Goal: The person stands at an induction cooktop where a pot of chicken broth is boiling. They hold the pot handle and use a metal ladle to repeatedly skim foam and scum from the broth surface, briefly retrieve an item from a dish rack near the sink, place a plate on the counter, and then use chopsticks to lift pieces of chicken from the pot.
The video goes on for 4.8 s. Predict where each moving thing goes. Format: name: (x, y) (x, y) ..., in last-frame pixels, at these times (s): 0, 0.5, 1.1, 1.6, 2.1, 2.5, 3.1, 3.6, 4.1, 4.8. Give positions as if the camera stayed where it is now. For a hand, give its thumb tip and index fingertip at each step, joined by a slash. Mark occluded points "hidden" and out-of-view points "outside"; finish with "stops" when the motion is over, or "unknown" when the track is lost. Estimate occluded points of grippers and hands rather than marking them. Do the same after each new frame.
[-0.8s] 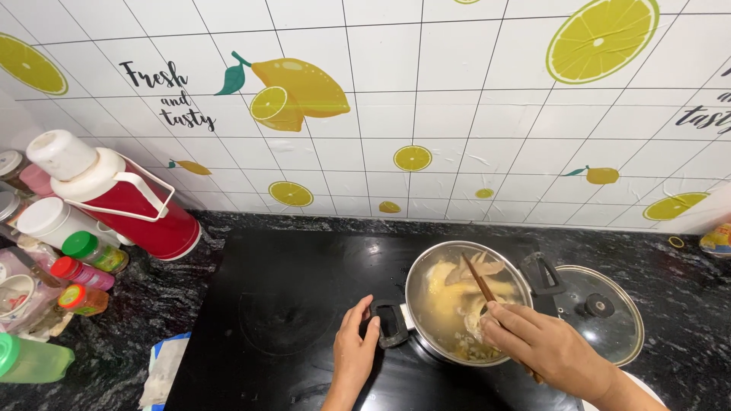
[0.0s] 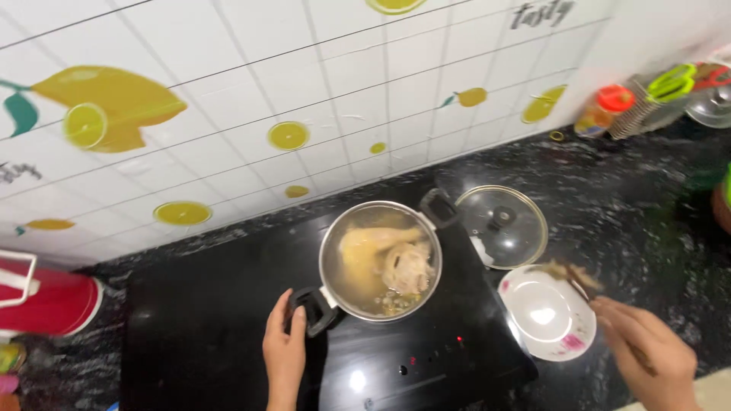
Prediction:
brown wooden chopsticks: (609, 323) (581, 314) (427, 220) (416, 206) (392, 195) (385, 188) (365, 192) (358, 219) (390, 222) (434, 224)
grey-beige strip of chicken: (571, 274) (546, 299) (542, 292) stops
small white chicken scrap: hidden hidden hidden hidden hidden hidden (315, 248) (315, 251) (335, 258) (371, 237)
right hand: (599, 322)/(596, 307) (605, 317)/(600, 317) (427, 230)/(417, 217) (416, 203)/(408, 197) (390, 182)/(384, 190) (376, 173)/(375, 181) (359, 165)/(355, 177) (351, 204)/(345, 209) (399, 192)/(388, 201) (458, 200)/(442, 205)

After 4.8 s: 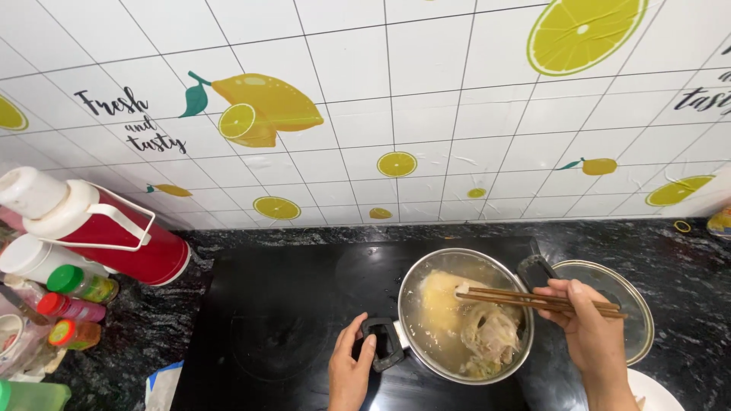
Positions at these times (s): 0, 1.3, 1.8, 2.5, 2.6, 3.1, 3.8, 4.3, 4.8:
brown wooden chopsticks: (539, 301) outside (589, 304) (539, 265) (540, 265) (530, 277) (528, 272) (543, 277) (530, 265)
small white chicken scrap: (461, 290) outside hidden hidden hidden hidden hidden hidden hidden
right hand: (576, 285)/(553, 283) outside (598, 298)/(588, 288) (549, 246)/(532, 248) (551, 247)/(533, 249) (533, 262)/(521, 260) (557, 254)/(537, 256) (555, 262)/(544, 256) (531, 248)/(515, 250)

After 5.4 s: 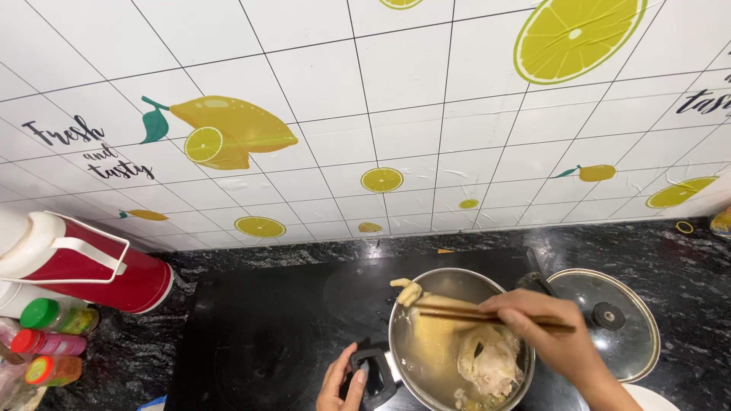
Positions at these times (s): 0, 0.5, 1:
brown wooden chopsticks: (495, 317) (517, 293) (510, 286)
right hand: (506, 310)/(492, 305) (516, 275)/(504, 271) (537, 263)/(518, 263)

